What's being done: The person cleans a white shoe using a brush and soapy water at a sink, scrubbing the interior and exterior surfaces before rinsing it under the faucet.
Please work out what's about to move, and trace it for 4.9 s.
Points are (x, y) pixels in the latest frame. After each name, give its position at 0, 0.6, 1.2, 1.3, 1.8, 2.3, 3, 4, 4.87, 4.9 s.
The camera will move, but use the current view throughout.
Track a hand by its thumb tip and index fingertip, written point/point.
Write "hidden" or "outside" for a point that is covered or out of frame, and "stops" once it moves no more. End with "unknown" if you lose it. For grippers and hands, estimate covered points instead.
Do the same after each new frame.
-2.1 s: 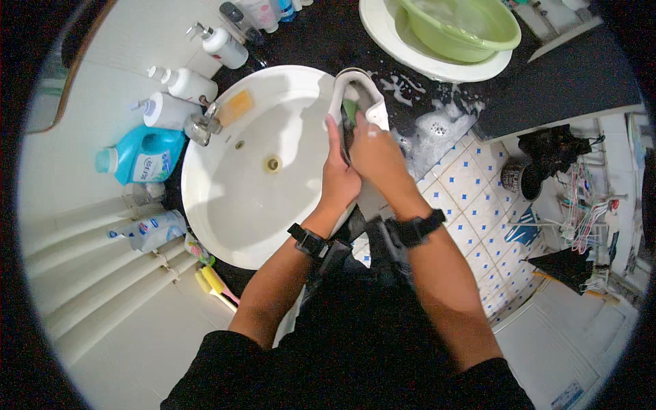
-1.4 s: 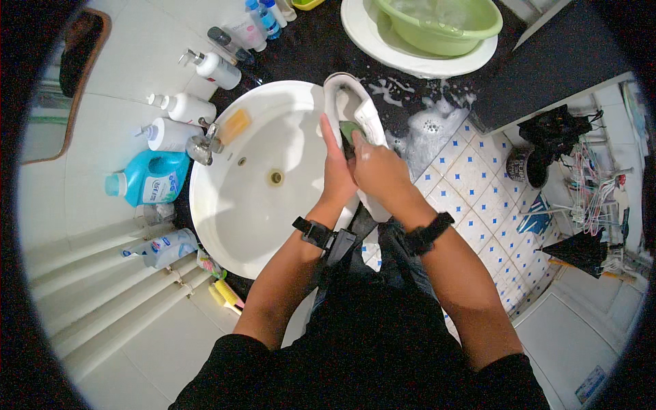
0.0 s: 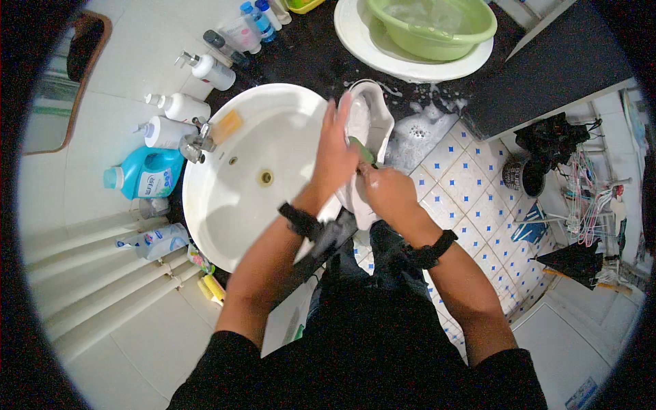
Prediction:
white sneaker: (366, 143) (339, 124) (346, 119) (343, 122) (348, 126) (360, 119) (354, 118) (360, 119) (347, 115) (345, 115)
green scrub brush with black handle: (363, 154) (356, 113) (358, 117) (355, 134) (338, 134) (352, 124) (341, 125) (349, 127) (340, 123) (338, 129)
left hand: (351, 138)/(348, 95) (315, 159)/(297, 143) (341, 140)/(342, 131) (336, 138)/(339, 131) (334, 138)/(339, 126) (337, 135)/(344, 126) (335, 138)/(344, 134) (339, 128)/(342, 116) (329, 132)/(344, 131) (328, 133)/(343, 132)
right hand: (367, 181)/(357, 155) (366, 122)/(362, 121) (365, 137)/(368, 125) (363, 146)/(367, 136) (342, 146)/(349, 129) (345, 136)/(353, 127) (346, 143)/(349, 132) (351, 140)/(354, 125) (341, 150)/(346, 135) (341, 157)/(344, 142)

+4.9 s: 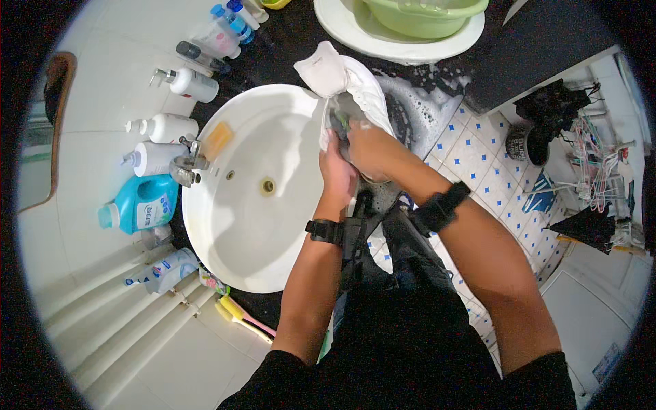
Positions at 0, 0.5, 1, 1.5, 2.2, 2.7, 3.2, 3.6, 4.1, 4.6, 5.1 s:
white sneaker: (346, 108) (362, 112) (370, 108) (376, 101) (334, 138) (266, 176) (253, 228) (259, 226) (274, 229) stops
green scrub brush with black handle: (341, 123) (358, 138) (369, 129) (369, 107) (370, 96) (295, 114) (188, 134) (191, 140) (221, 194) stops
left hand: (331, 130)/(347, 126) (347, 126)/(351, 118) (358, 124)/(354, 116) (367, 125)/(361, 112) (294, 98)/(319, 103) (235, 177)/(255, 168) (245, 253)/(243, 220) (246, 242)/(257, 223) (264, 241)/(266, 220) (262, 246)/(259, 218) (261, 246)/(260, 218)
right hand: (348, 153)/(349, 136) (368, 136)/(372, 127) (380, 139)/(386, 129) (381, 119)/(392, 110) (402, 105)/(388, 86) (325, 127)/(324, 126) (211, 131)/(207, 128) (218, 138)/(214, 139) (238, 185)/(241, 181) (227, 172)/(236, 173) (216, 170)/(225, 171)

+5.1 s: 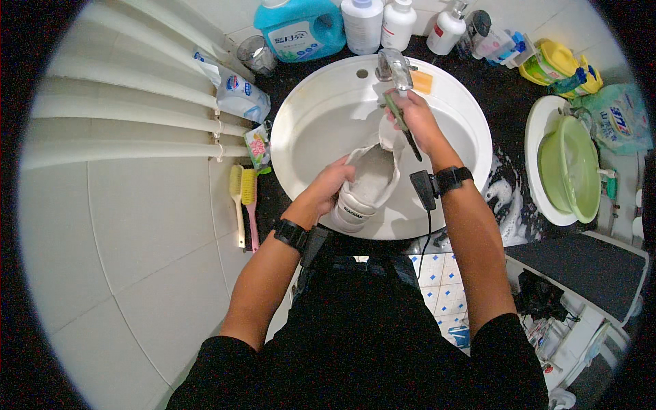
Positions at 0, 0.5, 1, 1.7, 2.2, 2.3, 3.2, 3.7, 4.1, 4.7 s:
white sneaker: (370, 176) (370, 174) (371, 172) (370, 177) (363, 178) (364, 177) (415, 144) (446, 140) (451, 147) (434, 142)
green scrub brush with black handle: (400, 121) (402, 121) (447, 88) (457, 96) stops
left hand: (355, 179)/(368, 157) (355, 176)/(368, 155) (357, 175)/(366, 154) (347, 184)/(360, 160) (337, 190)/(354, 166) (339, 189)/(356, 162) (369, 146)/(374, 151) (410, 109)/(413, 115) (405, 103)/(408, 113) (370, 102)/(387, 115)
right hand: (392, 93)/(387, 99) (395, 93)/(384, 100) (442, 95)/(447, 81) (425, 123)/(435, 114) (396, 121)/(394, 111) (400, 122)/(397, 111) (472, 108)/(462, 101) (505, 135)/(498, 122) (512, 155)/(514, 149) (501, 140)/(495, 133)

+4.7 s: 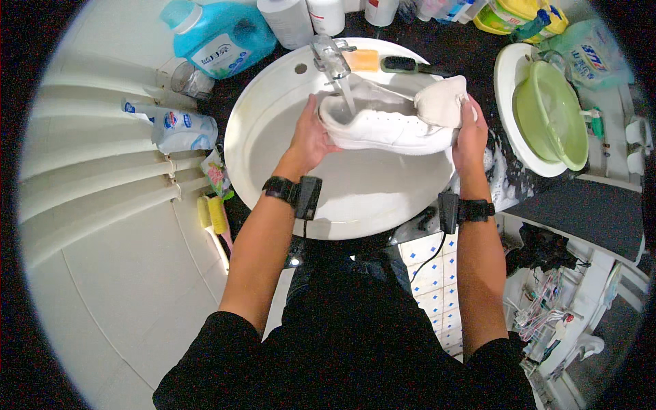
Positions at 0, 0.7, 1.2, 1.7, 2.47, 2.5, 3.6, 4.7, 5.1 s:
white sneaker: (395, 121) (372, 119) (354, 116) (354, 123) (401, 127) (401, 128) (416, 132) (404, 134) (336, 141)
left hand: (314, 97)/(339, 105) (326, 108)/(327, 112) (290, 99)/(296, 114) (296, 105)/(298, 117) (358, 132)/(352, 109) (358, 130)/(351, 106) (356, 119)/(357, 105) (349, 106)/(358, 99) (269, 127)/(276, 123)
right hand: (468, 103)/(460, 95) (443, 95)/(439, 88) (417, 94)/(419, 94) (415, 99)/(421, 94) (469, 108)/(465, 103) (469, 110)/(466, 105) (470, 136)/(478, 125) (484, 138)/(475, 127) (403, 105)/(403, 98)

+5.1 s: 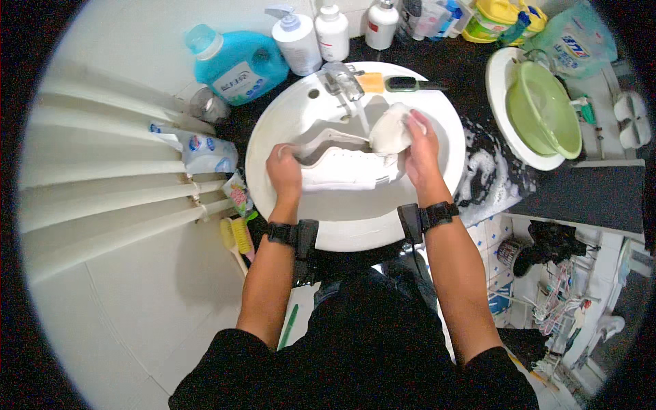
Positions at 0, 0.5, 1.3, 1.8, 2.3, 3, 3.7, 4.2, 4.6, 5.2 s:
white sneaker: (351, 159) (307, 160) (318, 173) (327, 172) (323, 170) (328, 174) (402, 140) (402, 127) (396, 139) (396, 147)
left hand: (287, 150)/(292, 146) (263, 160)/(259, 154) (283, 172)/(283, 163) (291, 171)/(293, 162) (288, 171)/(292, 159) (299, 174)/(299, 159) (335, 129)/(352, 127) (350, 126)/(359, 131) (361, 147)/(340, 117) (349, 135)/(345, 132)
right hand: (408, 120)/(407, 114) (354, 116)/(347, 117) (348, 133)/(343, 133) (355, 125)/(348, 130) (364, 114)/(354, 126) (361, 130)/(355, 137) (460, 106)/(451, 98) (478, 112)/(464, 119) (476, 135)/(467, 137) (479, 140)/(471, 142)

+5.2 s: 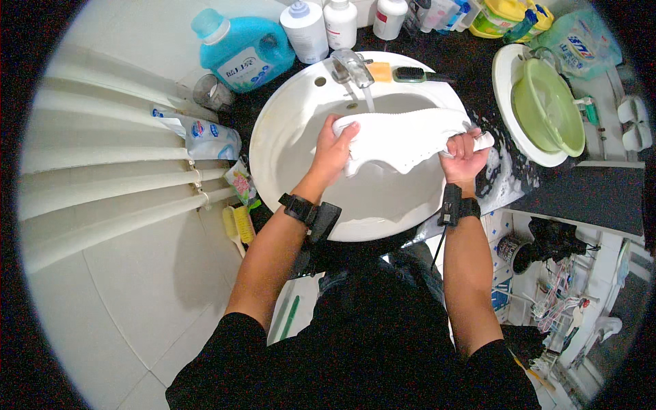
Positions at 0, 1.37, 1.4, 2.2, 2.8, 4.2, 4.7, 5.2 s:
white sneaker: (402, 137) (358, 135) (356, 135) (397, 122) (371, 137) (370, 138) (384, 137) (388, 136)
left hand: (356, 124)/(351, 121) (314, 128)/(311, 121) (313, 129)/(307, 121) (357, 128)/(354, 121) (346, 139)/(337, 134) (311, 121)/(327, 124) (359, 119)/(355, 121) (372, 117)/(372, 121)
right hand: (485, 134)/(477, 136) (403, 103)/(389, 102) (401, 102)/(389, 102) (430, 90)/(434, 89) (400, 96)/(401, 95) (422, 107)/(417, 110) (424, 113)/(455, 111) (399, 155)/(416, 119)

